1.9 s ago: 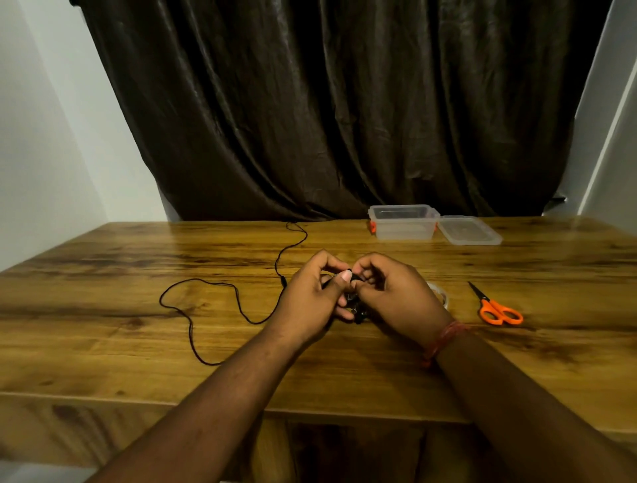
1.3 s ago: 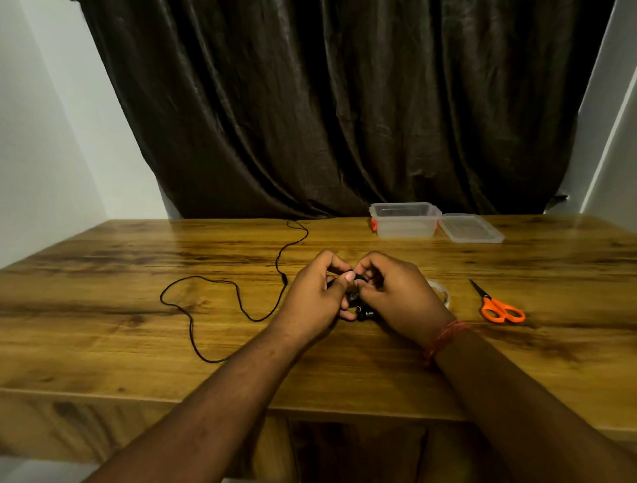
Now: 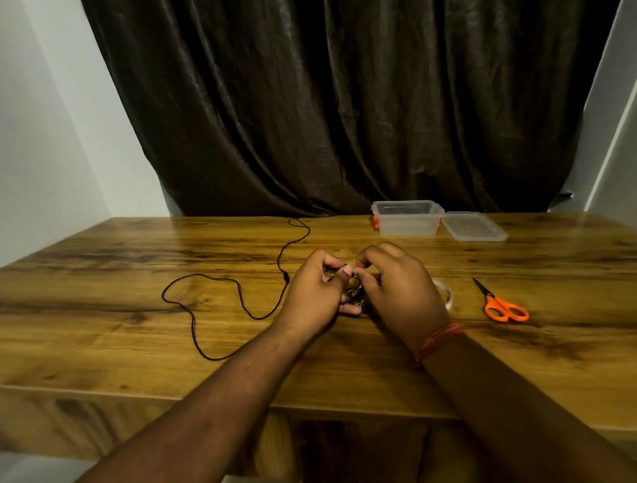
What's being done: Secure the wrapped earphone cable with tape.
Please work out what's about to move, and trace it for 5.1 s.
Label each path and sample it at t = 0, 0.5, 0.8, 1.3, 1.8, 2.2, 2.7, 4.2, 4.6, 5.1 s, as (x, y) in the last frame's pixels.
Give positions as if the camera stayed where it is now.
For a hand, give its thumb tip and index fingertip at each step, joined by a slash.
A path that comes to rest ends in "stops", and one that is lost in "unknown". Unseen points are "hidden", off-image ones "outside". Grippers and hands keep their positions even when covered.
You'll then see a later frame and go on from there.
coiled black earphones: (355, 292) (357, 296) (356, 300) (357, 300) (356, 300) (351, 296) (343, 291) (351, 287) (360, 291) (348, 282)
left hand: (349, 268)/(345, 268) (353, 268)/(347, 271) (351, 273)/(348, 274) (351, 277)/(349, 275) (350, 277)/(346, 273) (347, 270)/(343, 273) (341, 264)/(338, 264) (356, 272)/(344, 264) (358, 279)/(350, 271) (352, 274)/(341, 266)
right hand: (360, 271)/(357, 269) (359, 271)/(359, 272) (361, 274)/(360, 274) (360, 275)/(360, 275) (361, 275)/(359, 272) (353, 275)/(355, 273) (353, 286)/(350, 282) (357, 272)/(354, 266) (371, 261)/(366, 261) (354, 288)/(350, 268)

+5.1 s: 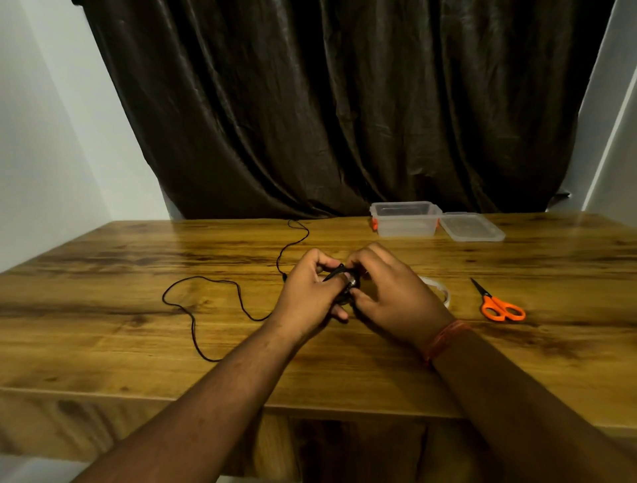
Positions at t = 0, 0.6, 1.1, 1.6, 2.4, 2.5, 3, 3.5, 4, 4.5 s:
coiled black earphones: (346, 283) (353, 290) (356, 291) (356, 291) (353, 295) (354, 296) (354, 298) (355, 297) (354, 295) (347, 288)
left hand: (350, 275)/(339, 267) (356, 276)/(345, 270) (358, 277)/(348, 273) (355, 279)/(351, 271) (348, 277)/(346, 272) (351, 277)/(344, 273) (352, 275)/(347, 272) (354, 276)/(351, 277) (352, 278)/(354, 277) (346, 270)/(347, 268)
right hand: (352, 289)/(348, 269) (357, 270)/(357, 270) (362, 266)/(361, 267) (360, 271)/(359, 271) (357, 272)/(354, 271) (356, 271)/(354, 271) (357, 271)/(355, 270) (360, 270)/(358, 270) (360, 271)/(359, 268) (353, 271)/(349, 264)

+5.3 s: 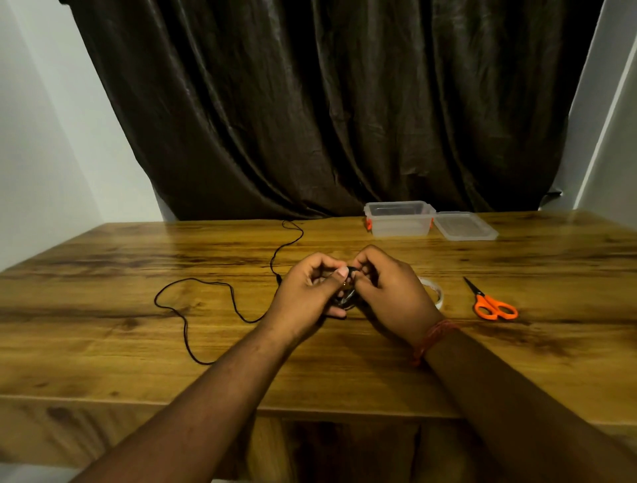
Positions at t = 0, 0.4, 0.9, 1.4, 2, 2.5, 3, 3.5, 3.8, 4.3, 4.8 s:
roll of clear tape: (432, 293) (432, 293) (432, 293) (432, 293) (432, 293) (432, 293) (432, 293) (401, 290) (394, 282) (345, 269) (343, 268)
left hand: (347, 272)/(347, 269) (349, 281)/(345, 277) (349, 281)/(343, 278) (347, 281)/(345, 283) (339, 277)/(338, 280) (339, 275)/(337, 285) (328, 278)/(335, 281) (312, 263)/(323, 261) (319, 262)/(329, 259) (342, 268)/(333, 243) (329, 262)/(332, 261)
right hand: (354, 273)/(352, 271) (353, 276)/(348, 272) (351, 283)/(352, 278) (349, 277)/(346, 274) (345, 285)/(344, 292) (356, 287)/(353, 285) (360, 267)/(356, 277) (402, 301)/(410, 300) (397, 284)/(399, 286) (355, 281)/(349, 278) (359, 275)/(351, 273)

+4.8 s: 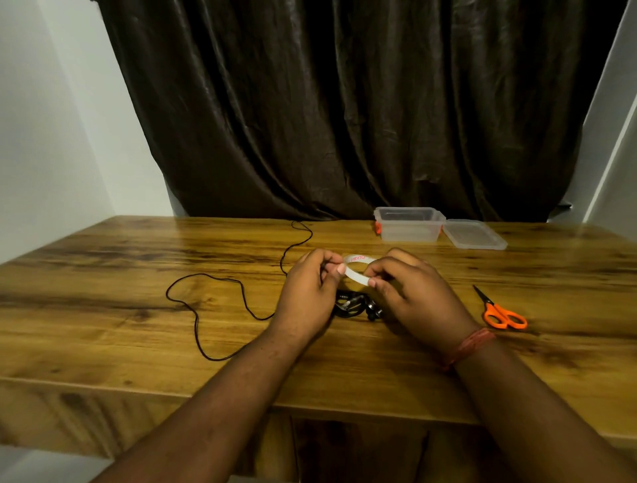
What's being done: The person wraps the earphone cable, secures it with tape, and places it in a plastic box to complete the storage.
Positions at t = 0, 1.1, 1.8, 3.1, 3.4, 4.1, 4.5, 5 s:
roll of clear tape: (360, 270) (377, 262) (365, 262) (335, 259) (329, 256) (329, 258) (332, 260) (349, 271)
orange-handled scissors: (499, 313) (499, 313) (499, 313) (488, 309) (483, 310) (444, 314) (391, 268) (337, 287)
left hand: (342, 264)/(345, 263) (330, 252)/(332, 255) (320, 248)/(322, 249) (294, 236)/(300, 235) (288, 235)/(294, 233) (291, 233)/(295, 233) (294, 235)/(300, 235) (313, 240)/(320, 245)
right hand: (372, 278)/(364, 275) (405, 253)/(396, 254) (390, 250)/(375, 251) (491, 332)/(504, 324) (490, 320)/(498, 320) (458, 323)/(460, 320) (386, 279)/(368, 302) (338, 292)/(321, 326)

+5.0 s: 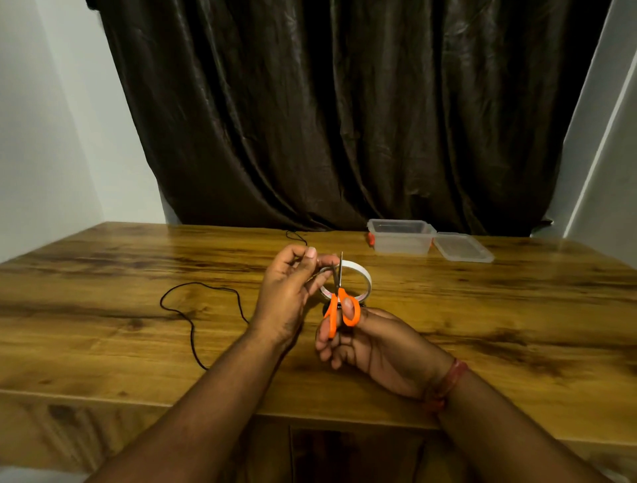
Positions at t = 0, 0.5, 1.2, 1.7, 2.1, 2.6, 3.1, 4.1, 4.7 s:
coiled black earphones: (327, 311) (327, 311) (327, 311) (327, 311) (327, 311) (327, 311) (327, 311) (327, 311) (381, 316)
roll of clear tape: (347, 282) (357, 284) (363, 286) (327, 276) (344, 311) (395, 303) (477, 310) stops
orange-handled scissors: (339, 298) (345, 299) (349, 298) (475, 318) (484, 320) (498, 323) stops
left hand: (312, 251)/(319, 256) (318, 256)/(322, 259) (317, 256)/(321, 257) (285, 240)/(290, 244) (312, 253)/(319, 260) (312, 253)/(316, 257) (349, 280)/(351, 289) (369, 295)/(367, 305) (361, 297)/(357, 296)
right hand: (338, 302)/(321, 335) (342, 300)/(322, 333) (343, 308)/(330, 335) (471, 328)/(494, 340) (409, 292)/(418, 289) (397, 287)/(388, 291) (402, 273)/(395, 261) (375, 304)/(376, 303) (395, 279)/(389, 263)

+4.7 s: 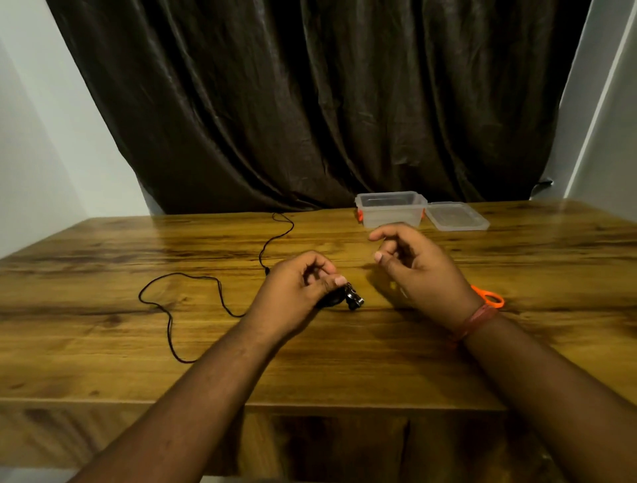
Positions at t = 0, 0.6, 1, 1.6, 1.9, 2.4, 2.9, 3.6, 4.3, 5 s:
coiled black earphones: (341, 296) (351, 296) (338, 285) (326, 272) (339, 284) (341, 293) (346, 292) (354, 281) (348, 274) (348, 274)
left hand: (341, 276)/(337, 275) (353, 293)/(348, 288) (342, 256)/(340, 273) (329, 256)/(321, 257) (340, 263)/(336, 265) (340, 258)/(346, 268) (348, 274)/(348, 266) (358, 285)/(344, 262) (342, 270)/(335, 264) (338, 268)/(334, 262)
right hand: (376, 254)/(367, 237) (357, 283)/(354, 265) (347, 282)/(338, 258) (373, 243)/(377, 224) (357, 261)/(361, 235) (351, 275)/(343, 250) (355, 274)/(348, 244) (364, 264)/(361, 234) (366, 262)/(368, 231) (369, 251)/(380, 226)

